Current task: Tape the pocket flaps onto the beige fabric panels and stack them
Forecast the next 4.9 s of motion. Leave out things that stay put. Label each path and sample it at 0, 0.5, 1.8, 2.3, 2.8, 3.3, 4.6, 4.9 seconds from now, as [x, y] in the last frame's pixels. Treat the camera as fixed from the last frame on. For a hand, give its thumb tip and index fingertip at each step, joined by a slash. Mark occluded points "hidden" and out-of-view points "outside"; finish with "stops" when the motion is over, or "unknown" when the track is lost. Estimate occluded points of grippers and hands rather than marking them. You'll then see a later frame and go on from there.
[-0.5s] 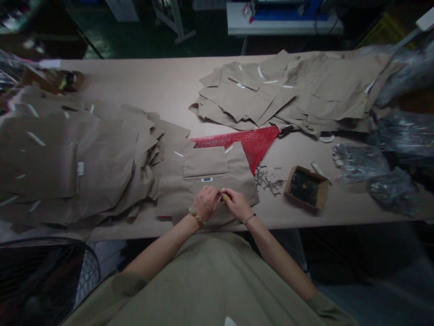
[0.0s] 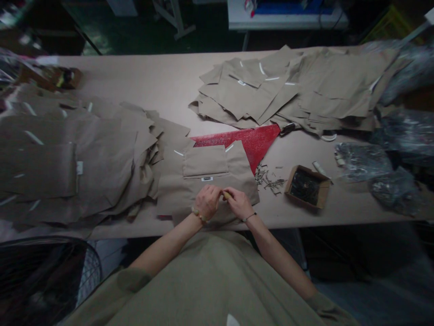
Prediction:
white tape roll: [250, 188] [272, 183] hidden [280, 160] [295, 202] [297, 207] [326, 193] [295, 185]
small yellow-handled tool: [228, 196] [257, 179] hidden [299, 160] [279, 201] [280, 206] [279, 189] [278, 184]
beige fabric panel with pocket: [208, 179] [209, 181] hidden [248, 90] stops
beige fabric panel with pocket: [73, 163] [73, 163] [70, 149] [36, 139] [145, 169] [210, 187] stops
left hand: [222, 194]/[222, 196] [206, 179]/[206, 174] [132, 159]/[130, 157] [108, 138]/[107, 137] unknown
right hand: [222, 193]/[219, 195] [253, 180]/[257, 176] unknown

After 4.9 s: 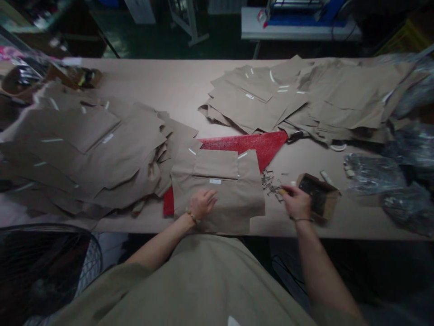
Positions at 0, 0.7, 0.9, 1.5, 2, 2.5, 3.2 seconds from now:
white tape roll: [301, 194] [235, 174] [235, 174] [234, 173] [235, 171] [234, 169] [228, 185]
small yellow-handled tool: [283, 191] [251, 185] [243, 184] [221, 180] [222, 182] [217, 180] [226, 193]
left hand: [216, 199]/[217, 194] [216, 183]/[217, 181] [216, 183]/[216, 180] [215, 184]/[215, 180] [215, 183]/[215, 182] [211, 181]/[210, 179] [224, 186]/[226, 181]
right hand: [279, 192]/[279, 188] [221, 180]/[220, 179] [220, 181]/[220, 180] [220, 180]/[220, 180] [219, 181]/[221, 179] [217, 185]/[222, 178] [225, 193]/[230, 173]

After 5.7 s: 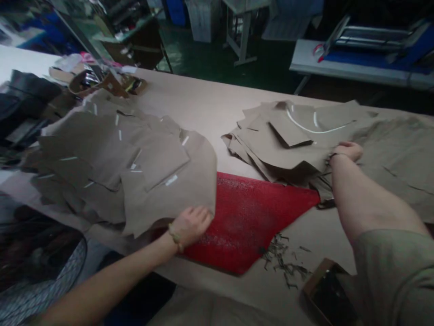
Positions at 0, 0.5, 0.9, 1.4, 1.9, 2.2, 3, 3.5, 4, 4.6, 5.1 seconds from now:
white tape roll: hidden [350, 302] outside [358, 324] hidden hidden [240, 224] stops
small yellow-handled tool: hidden hidden hidden hidden [289, 274] [225, 264] [222, 227] stops
beige fabric panel with pocket: [170, 179] [210, 243] [209, 243] [209, 247] stops
left hand: [202, 223]/[208, 221] [220, 233]/[213, 226] [219, 230]/[215, 222] [201, 239]/[201, 231] [213, 255]/[219, 248] [217, 257]/[221, 253] [213, 228]/[215, 224] [214, 228]/[214, 224] [214, 229]/[214, 225] stops

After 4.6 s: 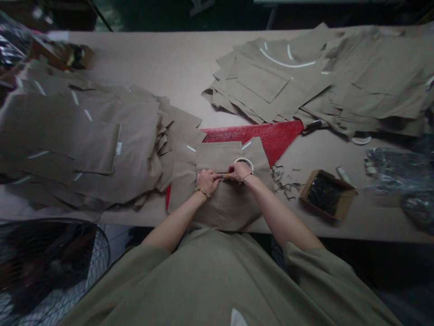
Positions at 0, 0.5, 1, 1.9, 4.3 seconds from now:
white tape roll: [243, 166] [243, 165] [242, 166] [231, 201] hidden
small yellow-handled tool: [227, 176] [227, 176] [223, 177] [235, 204] hidden
beige fabric panel with pocket: [112, 146] [112, 146] [112, 146] [112, 146] [219, 167]
left hand: [220, 179]/[221, 176] [222, 179]/[221, 179] [217, 178]/[213, 176] [221, 196]/[223, 196] [237, 198]/[233, 194]
right hand: [225, 177]/[228, 175] [226, 176]/[229, 175] [224, 177]/[228, 175] [231, 202]/[227, 195] [314, 133]/[317, 125]

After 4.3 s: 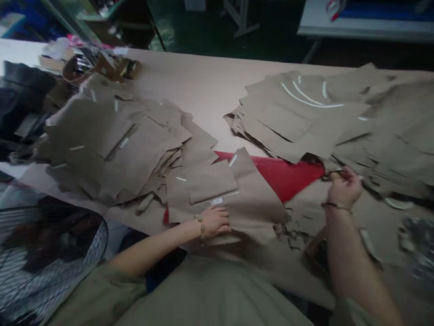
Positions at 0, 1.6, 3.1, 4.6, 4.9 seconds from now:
white tape roll: hidden [231, 237] [244, 196] stops
small yellow-handled tool: hidden [233, 230] [229, 204] stops
beige fabric panel with pocket: [220, 197] [221, 215] stops
left hand: [232, 234]/[230, 227] [225, 227]/[227, 223] [219, 203]/[220, 199] [222, 201]/[222, 201] [223, 201]/[221, 203]
right hand: [333, 185]/[338, 177] [230, 225]/[232, 218] [226, 203]/[226, 202] stops

